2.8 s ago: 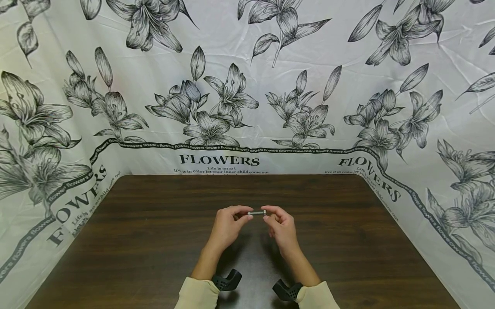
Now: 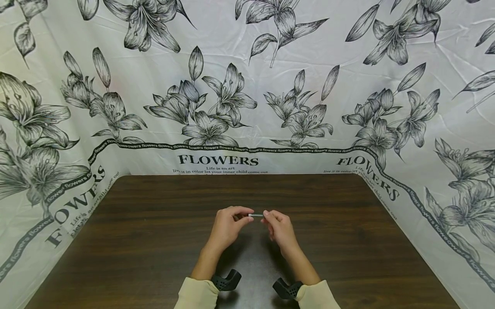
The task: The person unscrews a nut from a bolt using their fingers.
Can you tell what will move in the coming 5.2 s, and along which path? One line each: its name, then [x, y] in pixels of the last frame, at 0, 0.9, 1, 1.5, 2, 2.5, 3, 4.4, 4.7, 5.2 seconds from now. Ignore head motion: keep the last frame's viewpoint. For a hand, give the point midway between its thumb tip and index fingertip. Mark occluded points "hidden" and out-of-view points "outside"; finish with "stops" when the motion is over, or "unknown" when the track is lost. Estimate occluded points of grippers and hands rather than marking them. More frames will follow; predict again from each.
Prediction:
silver metal bolt: [257, 215] [255, 214] [255, 214] [255, 214] [256, 214] [257, 215] [257, 215] [251, 215] [250, 219] [248, 228]
small silver nut: [265, 215] [264, 214] [264, 214] [264, 213] [265, 214] [266, 215] [265, 216] [263, 216] [263, 219] [263, 228]
left hand: [248, 217] [246, 216] [246, 215] [245, 215] [247, 216] [248, 217] [248, 217] [241, 217] [241, 221] [239, 230]
right hand: [258, 219] [256, 216] [256, 215] [258, 215] [261, 214] [261, 219] [259, 219] [256, 218] [256, 222] [256, 230]

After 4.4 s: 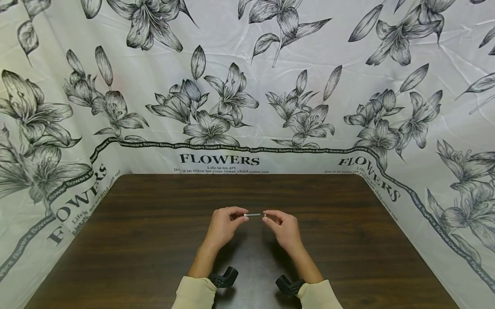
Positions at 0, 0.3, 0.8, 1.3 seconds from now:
silver metal bolt: [252, 215] [251, 219] [249, 227] [248, 230]
small silver nut: [265, 215] [264, 219] [264, 227] [262, 230]
left hand: [243, 217] [242, 220] [240, 229] [240, 233]
right hand: [258, 217] [257, 221] [257, 229] [255, 232]

